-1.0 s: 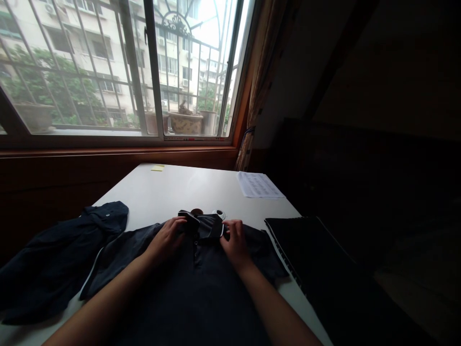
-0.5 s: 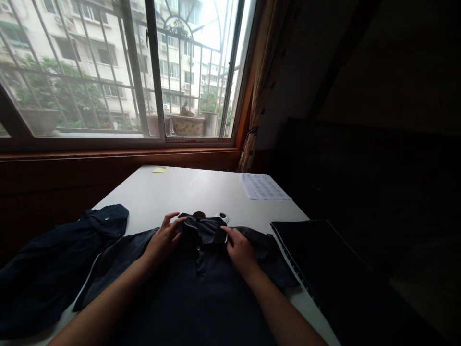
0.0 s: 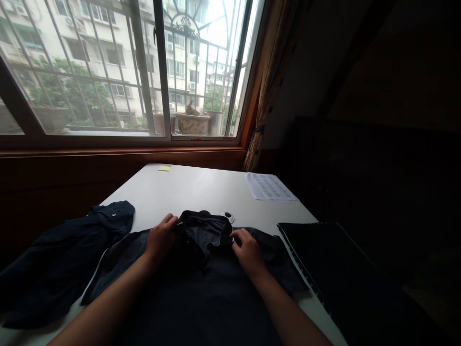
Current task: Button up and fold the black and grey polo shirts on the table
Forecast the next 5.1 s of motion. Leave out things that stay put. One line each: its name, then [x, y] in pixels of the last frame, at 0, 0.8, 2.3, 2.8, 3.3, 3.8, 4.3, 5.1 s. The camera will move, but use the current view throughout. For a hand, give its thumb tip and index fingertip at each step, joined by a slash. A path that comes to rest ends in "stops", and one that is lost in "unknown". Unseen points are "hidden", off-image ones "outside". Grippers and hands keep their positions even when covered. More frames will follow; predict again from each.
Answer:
left hand: [173, 228]/[177, 229] [185, 238]/[189, 237] [186, 232]/[193, 232] [188, 231]/[193, 232] [189, 229]/[192, 229] [196, 243]/[204, 236] [201, 251]/[210, 242] [201, 250]/[210, 245]
right hand: [235, 240]/[231, 239] [231, 248]/[228, 248] [206, 258]/[198, 245] [209, 255]/[199, 239] [235, 235]/[227, 231] [228, 240]/[223, 226] [226, 240]/[218, 232] [226, 247]/[213, 241]

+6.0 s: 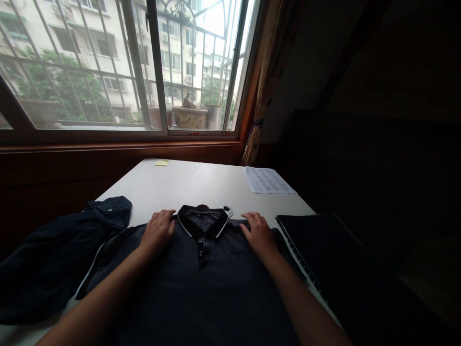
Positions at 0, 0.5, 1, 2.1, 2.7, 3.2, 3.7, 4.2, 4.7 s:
left hand: [174, 221]/[177, 212] [167, 214]/[167, 214] [175, 222]/[182, 215] [176, 219]/[178, 212] [193, 237]/[201, 224] [193, 239]/[194, 239] [194, 240]/[198, 242] [187, 234]/[194, 230] [186, 236]/[190, 238]
right hand: [244, 224]/[240, 217] [258, 217]/[258, 217] [244, 224]/[240, 218] [229, 234]/[223, 220] [221, 244]/[215, 228] [223, 244]/[218, 233] [223, 245]/[217, 236] [229, 237]/[225, 226] [230, 237]/[225, 228]

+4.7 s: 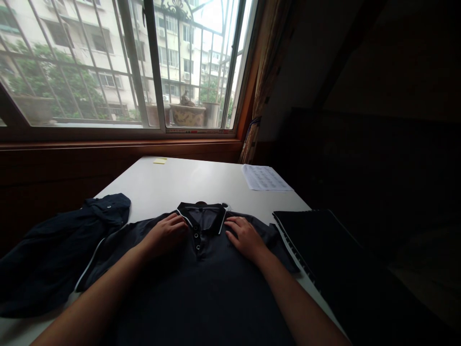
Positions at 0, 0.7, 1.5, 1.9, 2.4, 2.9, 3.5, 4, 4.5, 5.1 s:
dark grey polo shirt with white trim: [196, 277] [194, 273] [197, 266] stops
left hand: [184, 232]/[188, 233] [184, 234]/[176, 242] [196, 251]/[197, 250] [197, 248]/[195, 250] [197, 247]/[194, 249] [197, 246]/[197, 246] [199, 245]/[197, 247] [199, 247]/[198, 248] [199, 245]/[194, 250] [200, 246]/[194, 251]
right hand: [228, 232]/[223, 224] [203, 244]/[202, 246] [211, 241]/[211, 245] [208, 242]/[211, 247] [207, 245]/[207, 248] [209, 243]/[206, 246] [209, 242]/[206, 245] [208, 244]/[207, 246] [206, 246]/[204, 245] [205, 249]/[203, 245]

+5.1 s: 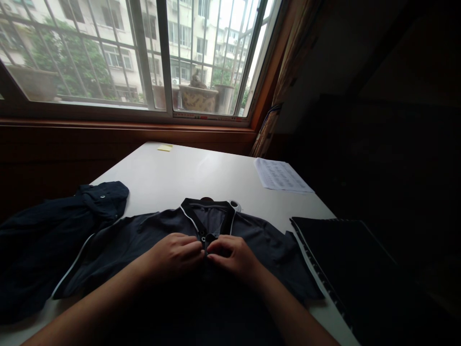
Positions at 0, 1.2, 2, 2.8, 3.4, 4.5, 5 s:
left hand: [203, 255]/[195, 260] [200, 256]/[202, 254] [201, 255]/[200, 256] [198, 256]/[202, 255] [198, 255]/[201, 255] [197, 256]/[201, 254] [198, 251]/[203, 250]

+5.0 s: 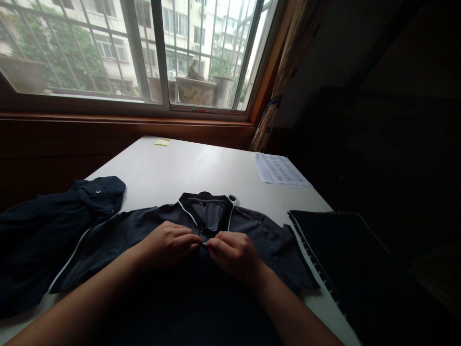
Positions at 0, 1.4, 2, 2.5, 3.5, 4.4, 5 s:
left hand: [196, 244]/[201, 244] [194, 253]/[200, 253] [193, 253]/[200, 254] [192, 254]/[202, 255] [191, 254]/[205, 254] stops

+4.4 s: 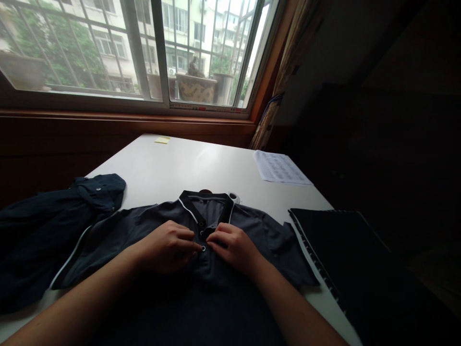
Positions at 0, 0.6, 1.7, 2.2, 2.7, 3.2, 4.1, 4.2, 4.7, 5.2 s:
left hand: [192, 252]/[204, 252] [191, 253]/[205, 249] [190, 255]/[206, 251] [195, 235]/[203, 234] [199, 234]/[206, 230] [200, 237]/[202, 235] [202, 237]/[203, 237] stops

